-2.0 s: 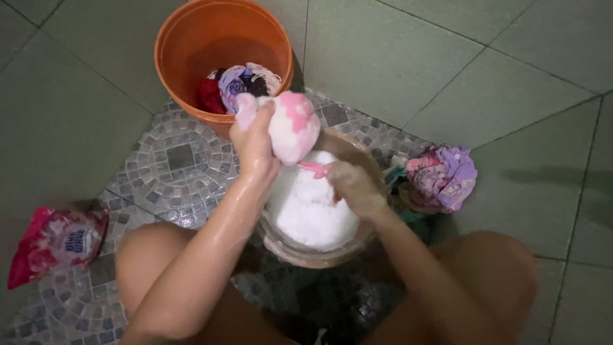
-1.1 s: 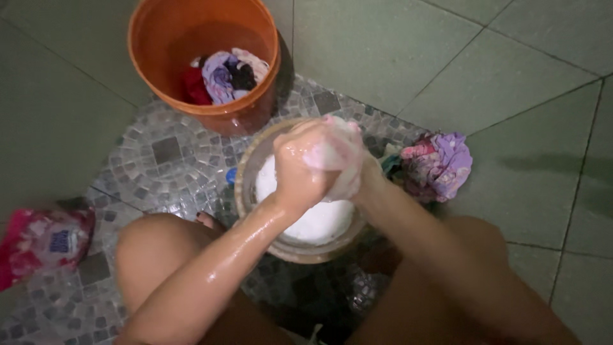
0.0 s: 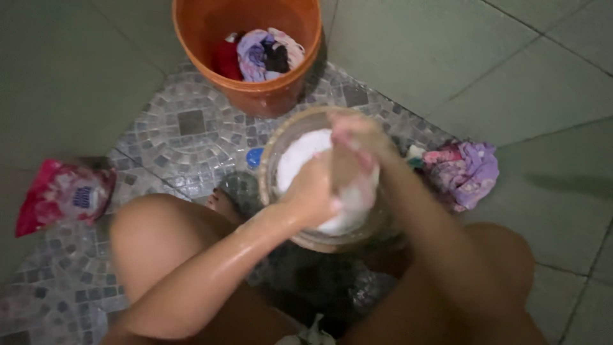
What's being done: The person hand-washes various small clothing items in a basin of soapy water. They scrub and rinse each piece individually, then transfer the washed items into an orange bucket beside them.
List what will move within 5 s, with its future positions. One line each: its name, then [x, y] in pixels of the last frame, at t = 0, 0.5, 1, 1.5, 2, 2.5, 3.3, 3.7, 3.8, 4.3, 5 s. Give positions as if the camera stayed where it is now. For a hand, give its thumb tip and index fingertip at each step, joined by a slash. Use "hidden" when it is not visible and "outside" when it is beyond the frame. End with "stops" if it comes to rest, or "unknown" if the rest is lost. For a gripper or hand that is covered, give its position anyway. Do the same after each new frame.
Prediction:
pink and white garment: [354, 177] outside [283, 29] stops
white garment with blue stripes and colored dots: hidden hidden hidden [330, 175] [356, 161] [340, 160] [330, 161] [331, 160] [333, 151] [336, 166] [329, 168]
small yellow garment: hidden hidden hidden hidden [400, 175] [363, 181] [371, 179] stops
left hand: [354, 186]/[354, 173] [249, 66]/[205, 27] [321, 130]/[332, 130] [331, 142]/[332, 144] [348, 167]/[347, 151] [328, 144]/[333, 148] [307, 117]/[313, 125] [329, 134]/[335, 134] [334, 139]/[339, 136] [345, 165]/[339, 144] [328, 165]/[334, 161]
right hand: [329, 118]/[322, 132] outside [302, 170]/[305, 169] [327, 182]/[328, 171] [387, 141]/[386, 145] [381, 163]/[383, 151] [379, 170]/[380, 164] [324, 174]/[350, 148] [328, 171]/[348, 148] [330, 172]/[333, 166] [337, 159]/[337, 157]

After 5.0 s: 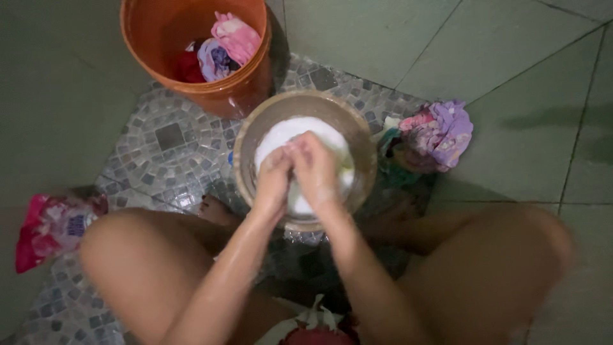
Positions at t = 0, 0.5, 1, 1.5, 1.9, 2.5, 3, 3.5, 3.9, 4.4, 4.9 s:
white garment with blue stripes and colored dots: [290, 158] [275, 149] [273, 168] [271, 172] [272, 179] [259, 184] [278, 173] [258, 189] [264, 166] [283, 156] [278, 163]
left hand: [291, 155]/[297, 150] [297, 139]/[308, 152] [292, 114]/[306, 125] [278, 120]/[293, 128] [280, 121]/[295, 129] [288, 117]/[301, 124] [280, 128]/[293, 134] [273, 119]/[285, 126] [271, 118]/[284, 124] [288, 127]/[300, 133] [283, 125]/[294, 131]
right hand: [293, 148]/[294, 146] [248, 191]/[253, 193] [265, 233]/[257, 228] [339, 149]/[330, 143] [301, 137]/[297, 130] [264, 151]/[269, 147] [284, 129]/[285, 134] [296, 167]/[294, 136] [317, 162]/[306, 138] [292, 123]/[294, 132] [304, 154]/[309, 131]

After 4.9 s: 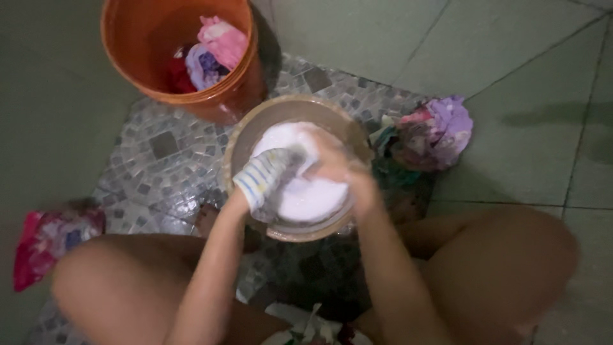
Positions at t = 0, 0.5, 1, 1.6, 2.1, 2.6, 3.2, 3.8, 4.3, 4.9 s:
white garment with blue stripes and colored dots: [268, 175] [266, 164] [283, 174] [237, 153] [277, 157] [286, 158] [278, 168] [294, 162] [277, 160] [297, 177]
left hand: [270, 137]/[283, 142] [269, 141]/[282, 146] [284, 150]/[295, 156] [193, 151]/[214, 136] [268, 143]/[285, 141] [235, 145]/[290, 141] [230, 142]/[259, 130] [286, 157]/[301, 154] [244, 153]/[265, 141] [281, 150]/[295, 154]
right hand: [296, 164]/[300, 140] [234, 181]/[251, 179] [288, 139]/[293, 146] [275, 162]/[277, 139] [262, 151]/[270, 160] [317, 125]/[318, 109] [271, 178]/[274, 164] [283, 150]/[295, 142] [298, 188]/[304, 149] [284, 135]/[291, 148]

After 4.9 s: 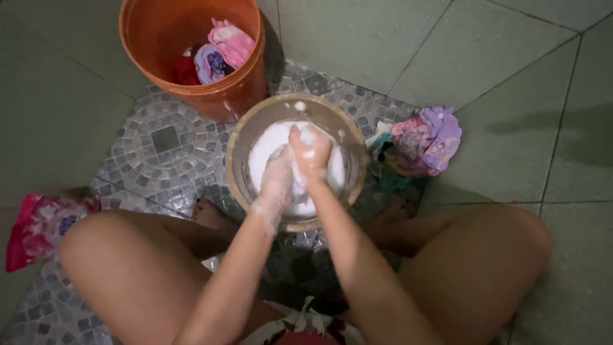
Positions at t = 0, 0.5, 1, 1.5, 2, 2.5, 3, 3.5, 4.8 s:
white garment with blue stripes and colored dots: [298, 172] [288, 174] [267, 143] [267, 160] [278, 138] [274, 149] [258, 152] [305, 159] [295, 174]
left hand: [284, 147]/[297, 151] [269, 152]/[280, 151] [240, 131]/[257, 112] [253, 157]/[265, 153] [223, 126]/[239, 125] [212, 135]/[255, 125] [205, 137]/[248, 123] [276, 150]/[289, 148] [282, 149]/[295, 149]
right hand: [289, 131]/[295, 144] [307, 136]/[314, 144] [291, 166]/[298, 135] [250, 153]/[260, 154] [319, 135]/[322, 135] [312, 138]/[315, 112] [302, 178]/[306, 156] [259, 143]/[270, 145] [293, 127]/[294, 127]

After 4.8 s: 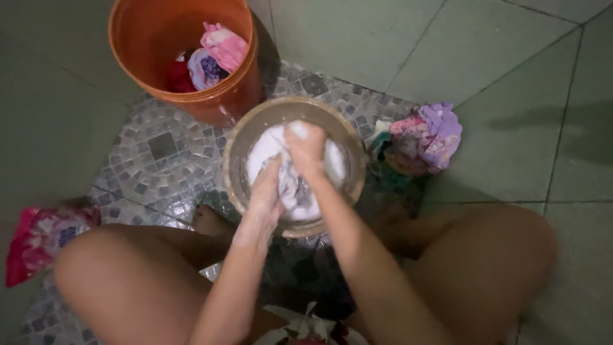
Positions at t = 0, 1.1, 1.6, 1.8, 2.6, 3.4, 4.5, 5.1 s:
white garment with blue stripes and colored dots: [291, 180] [295, 185] [285, 148] [226, 133] [277, 162] [272, 159] [253, 158] [293, 174]
left hand: [276, 155]/[290, 154] [285, 150]/[301, 154] [257, 136]/[272, 132] [161, 129]/[184, 105] [268, 147]/[276, 147] [252, 145]/[271, 135] [208, 141]/[236, 130] [246, 160]/[265, 153]
right hand: [287, 131]/[288, 132] [294, 139]/[297, 145] [298, 179]/[309, 140] [298, 173]/[307, 155] [301, 127]/[309, 127] [234, 183]/[249, 167] [279, 172]/[285, 144] [318, 139]/[320, 143]

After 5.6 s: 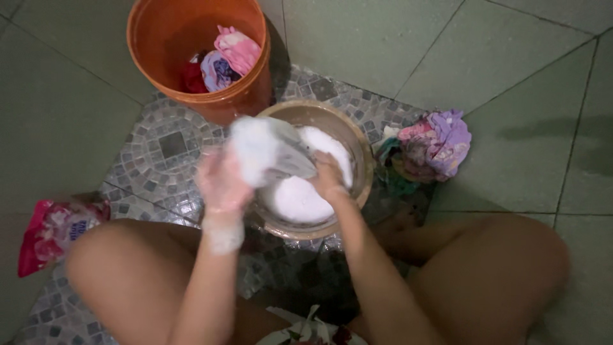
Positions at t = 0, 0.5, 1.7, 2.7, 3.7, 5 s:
white garment with blue stripes and colored dots: [268, 150] [290, 170] [299, 172] [310, 172] [281, 173] [301, 189]
left hand: [213, 148]/[242, 130] [274, 152]/[295, 151] [288, 148]/[300, 140] [273, 155]/[290, 154] [272, 164]/[279, 157] [293, 165]/[307, 168]
right hand: [298, 178]/[310, 151] [277, 149]/[285, 156] [291, 125]/[296, 134] [263, 146]/[270, 155] [237, 194]/[243, 188] [292, 142]/[305, 143]

